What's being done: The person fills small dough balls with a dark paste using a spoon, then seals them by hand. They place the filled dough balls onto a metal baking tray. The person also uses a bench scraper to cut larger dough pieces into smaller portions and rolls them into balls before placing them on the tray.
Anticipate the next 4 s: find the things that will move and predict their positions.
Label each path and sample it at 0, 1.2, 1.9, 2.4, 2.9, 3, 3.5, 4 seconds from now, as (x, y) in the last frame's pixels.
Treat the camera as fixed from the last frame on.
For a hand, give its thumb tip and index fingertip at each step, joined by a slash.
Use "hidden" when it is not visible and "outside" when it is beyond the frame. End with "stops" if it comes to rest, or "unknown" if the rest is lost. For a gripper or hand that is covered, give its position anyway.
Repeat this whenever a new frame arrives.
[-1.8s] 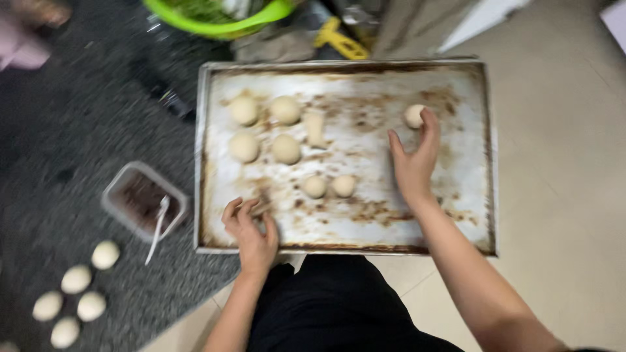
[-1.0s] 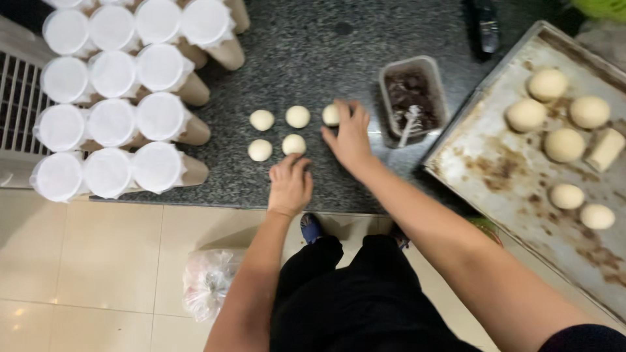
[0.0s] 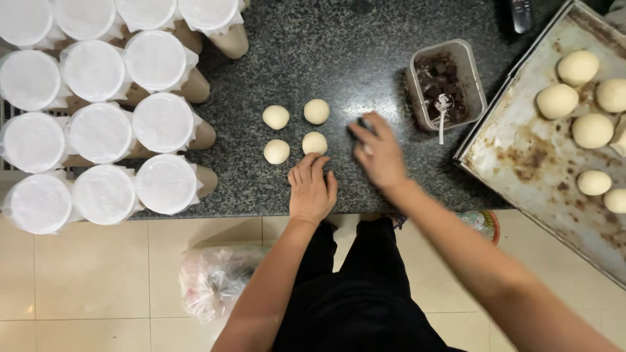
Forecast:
small round dough ball: (369, 150) (376, 150) (357, 171) (534, 226) outside outside outside outside
small yellowish dough ball: (594, 183) (594, 183) (594, 183) (594, 183) (594, 183) (594, 183) (594, 183) (603, 204)
small yellowish dough ball: (616, 200) (616, 200) (616, 200) (616, 200) (616, 200) (616, 200) (616, 200) outside
left hand: (331, 173)/(325, 157) (332, 174)/(324, 156) (335, 171)/(328, 154) (443, 224)/(441, 206) (568, 250)/(576, 230) (563, 248)/(571, 229) (603, 236)/(624, 209) (602, 218)/(621, 197)
right hand: (359, 148)/(353, 128) (366, 154)/(372, 128) (353, 187)/(376, 144) (540, 241)/(586, 228) outside outside outside (620, 225)/outside

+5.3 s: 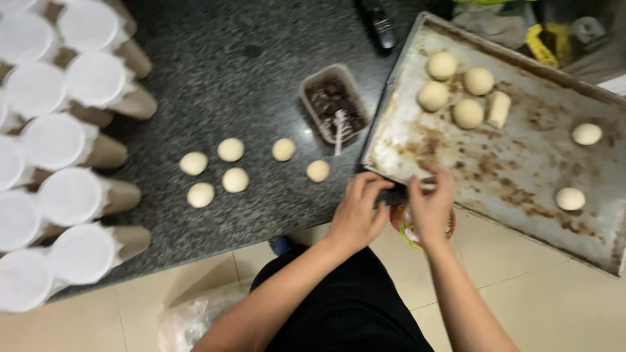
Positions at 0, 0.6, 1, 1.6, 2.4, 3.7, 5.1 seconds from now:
oblong dough piece: (498, 110) (483, 116) (503, 92) (380, 131) (322, 85) (308, 99) (308, 99)
large dough ball: (432, 96) (432, 96) (432, 96) (432, 96) (432, 96) (359, 107) (194, 79)
large dough ball: (468, 113) (468, 113) (468, 113) (468, 113) (468, 113) (408, 123) (237, 67)
large dough ball: (442, 66) (442, 66) (442, 66) (442, 66) (442, 66) (442, 66) (435, 76)
large dough ball: (478, 81) (478, 81) (478, 81) (478, 81) (478, 81) (478, 81) (459, 88)
plastic tub of dark paste with spoon: (335, 104) (335, 104) (324, 122) (292, 16) outside stops
left hand: (381, 204)/(386, 183) (398, 137)/(388, 115) (307, 128)/(302, 144) (288, 37)/(293, 46) (299, 159)/(279, 131) (374, 113)/(354, 90) (424, 101)/(438, 58)
right hand: (414, 179)/(424, 168) (467, 120)/(492, 114) (491, 95)/(500, 94) (374, 128)/(383, 125) (324, 100)/(336, 72) (397, 128)/(411, 106) (439, 99)/(469, 71)

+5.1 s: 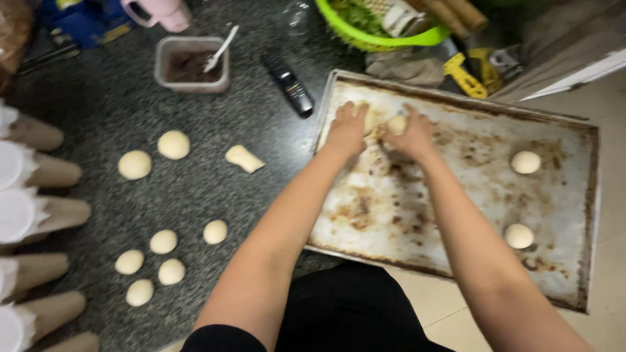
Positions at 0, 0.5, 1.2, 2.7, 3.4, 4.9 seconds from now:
small round dough ball: (171, 272) (171, 272) (171, 272) (139, 276) (189, 291) (177, 304)
large dough ball: (367, 121) (363, 146) (145, 197) (147, 173) stops
large dough ball: (397, 124) (395, 150) (166, 184) (176, 164) stops
left hand: (363, 144)/(367, 104) (367, 162)/(361, 136) (169, 216)/(117, 197) (130, 288)/(107, 266) (128, 304)/(112, 287) (160, 283)/(143, 263)
right hand: (383, 136)/(407, 105) (383, 158)/(400, 137) (173, 211)/(165, 172) (145, 288)/(137, 267) (192, 297)/(180, 290) (198, 308)/(180, 283)

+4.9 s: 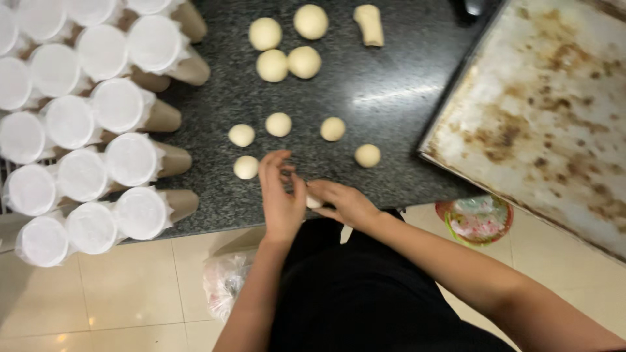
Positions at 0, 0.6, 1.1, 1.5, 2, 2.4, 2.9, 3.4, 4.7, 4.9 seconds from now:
small round dough ball: (314, 200) outside outside outside outside stops
small round dough ball: (278, 124) (278, 124) (278, 124) (278, 124) (278, 124) (274, 122) (284, 163) (292, 191) (445, 161) (571, 164)
left hand: (296, 176)/(288, 152) (503, 145)/(523, 116) (540, 158)/(559, 132) (524, 161)/(545, 133) (325, 156)/(309, 133) (247, 189)/(229, 170) (241, 185)/(221, 169) (246, 188)/(226, 169) (358, 158)/(354, 131) (437, 150)/(446, 124)
right hand: (313, 210)/(304, 183) outside outside outside (371, 147)/(375, 134) (266, 134)/(255, 114) (272, 166)/(264, 154) (284, 197)/(273, 185) (436, 168)/(464, 147) (569, 160)/(602, 155)

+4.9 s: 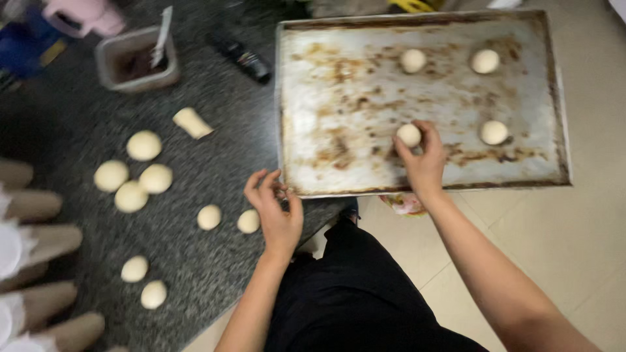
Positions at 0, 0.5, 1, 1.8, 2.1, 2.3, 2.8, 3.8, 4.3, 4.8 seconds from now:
small round dough ball: (409, 136) (428, 139) (416, 142) stops
small round dough ball: (134, 269) (134, 269) (134, 269) (139, 281) (198, 289) (203, 284) (198, 294) (218, 285) (336, 110) (344, 73)
small round dough ball: (153, 294) (153, 294) (153, 294) (153, 302) (153, 310) (155, 309) (151, 307) (158, 299) (240, 224) (275, 210)
left hand: (288, 192)/(277, 172) (358, 170)/(355, 144) (290, 190)/(277, 169) (172, 298)/(132, 302) (165, 305)/(138, 306) (169, 301)/(139, 304) (169, 303)/(133, 303) (173, 293)/(146, 290) (257, 220)/(230, 212) (290, 206)/(264, 196)
right hand: (396, 139)/(413, 123) (419, 142)/(435, 126) (369, 160)/(387, 136) (143, 291)/(116, 294) (187, 301)/(173, 292) (187, 292)/(171, 290) (188, 301)/(172, 297) (219, 301)/(207, 282) (326, 118)/(340, 95) (336, 81)/(349, 58)

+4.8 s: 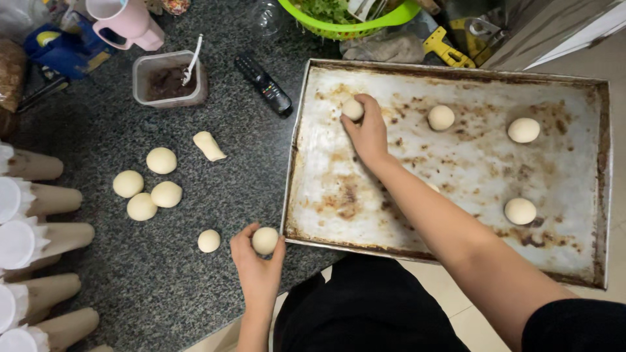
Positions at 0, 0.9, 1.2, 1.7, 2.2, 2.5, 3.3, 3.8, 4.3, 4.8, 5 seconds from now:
small round dough ball: (352, 110) (330, 116) (330, 116) (330, 116) (330, 116) (330, 116) (330, 116) (330, 116) (330, 116) hidden hidden
small round dough ball: (265, 241) (173, 297) (167, 322) (170, 336) (190, 323) (166, 317) (251, 258) (317, 188) (321, 193) (326, 197) (326, 197)
yellow-handled scraper: (437, 42) (437, 42) (437, 42) (437, 42) (437, 42) (437, 42) (437, 42) (437, 42) (402, 51) (404, 46) (399, 53)
left hand: (280, 239)/(256, 226) (200, 306)/(157, 288) (146, 346)/(119, 333) (141, 340)/(122, 327) (134, 338)/(115, 327) (135, 334)/(116, 322) (154, 272)/(135, 260) (266, 221)/(259, 202) (351, 173)/(348, 154) (384, 66)/(380, 36) (366, 50)/(364, 37)
right hand: (342, 117)/(358, 96) (181, 304)/(171, 289) (173, 326)/(155, 316) (174, 349)/(157, 341) (187, 332)/(181, 322) (158, 323)/(144, 317) (240, 274)/(253, 243) (306, 201)/(322, 175) (435, 77)/(436, 71) (431, 74)/(439, 65) (431, 78)/(438, 70)

